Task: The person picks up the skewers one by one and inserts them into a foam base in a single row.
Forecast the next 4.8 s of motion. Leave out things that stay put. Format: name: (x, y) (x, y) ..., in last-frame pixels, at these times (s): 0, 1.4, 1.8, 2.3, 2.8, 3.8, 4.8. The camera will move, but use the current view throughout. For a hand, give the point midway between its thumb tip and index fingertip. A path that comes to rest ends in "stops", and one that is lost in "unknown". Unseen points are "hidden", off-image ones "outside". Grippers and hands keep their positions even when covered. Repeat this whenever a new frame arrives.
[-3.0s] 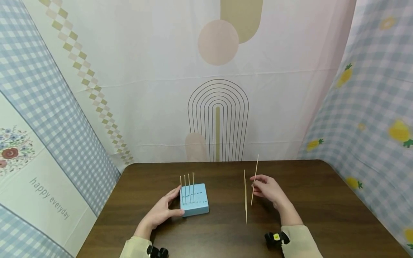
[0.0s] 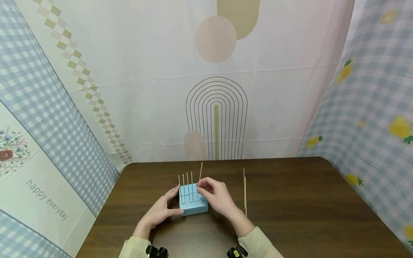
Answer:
right hand: (198, 188) (197, 196) (197, 197) (197, 198) (197, 198) (197, 199) (226, 190)

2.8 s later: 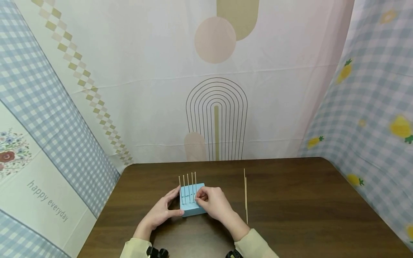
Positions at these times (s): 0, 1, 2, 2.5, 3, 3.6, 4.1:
right hand: (198, 199) (198, 199) (226, 191) (246, 194) (249, 195) (252, 194) (255, 194)

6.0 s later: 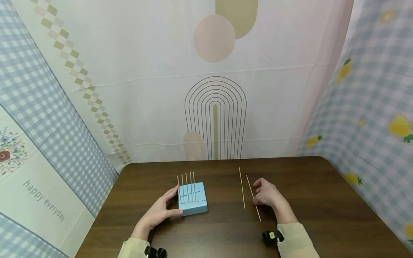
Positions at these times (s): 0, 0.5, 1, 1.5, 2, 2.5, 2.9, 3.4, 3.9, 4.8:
thin bamboo skewer: (254, 198) (254, 188) (251, 179) (242, 168) (217, 168) (208, 173) (204, 177) (202, 181) (199, 185) (198, 185)
right hand: (256, 194) (252, 187) (249, 177) (239, 169) (210, 177) (202, 184) (200, 187) (199, 191) (199, 195) (199, 196)

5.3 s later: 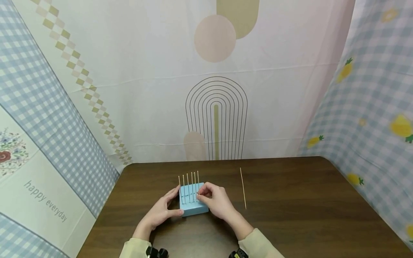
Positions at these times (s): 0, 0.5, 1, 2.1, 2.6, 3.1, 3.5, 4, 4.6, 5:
thin bamboo skewer: (243, 188) (243, 188) (243, 188) (243, 188) (243, 188) (242, 188) (243, 189) (245, 188) (240, 181) (228, 177)
right hand: (199, 195) (199, 196) (199, 196) (222, 186) (244, 184) (244, 188) (245, 190) (246, 188) (238, 184) (227, 181)

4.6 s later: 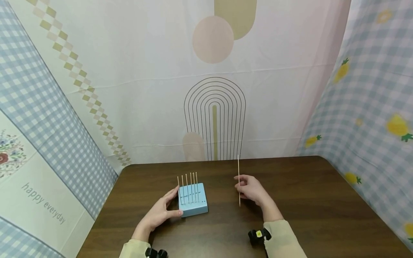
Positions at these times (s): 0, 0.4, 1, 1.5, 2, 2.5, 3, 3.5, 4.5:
thin bamboo skewer: (239, 181) (227, 178) (213, 175) (208, 181) (207, 182) (205, 184) stops
right hand: (237, 184) (226, 182) (211, 186) (206, 188) (204, 191) (204, 193) (205, 197) stops

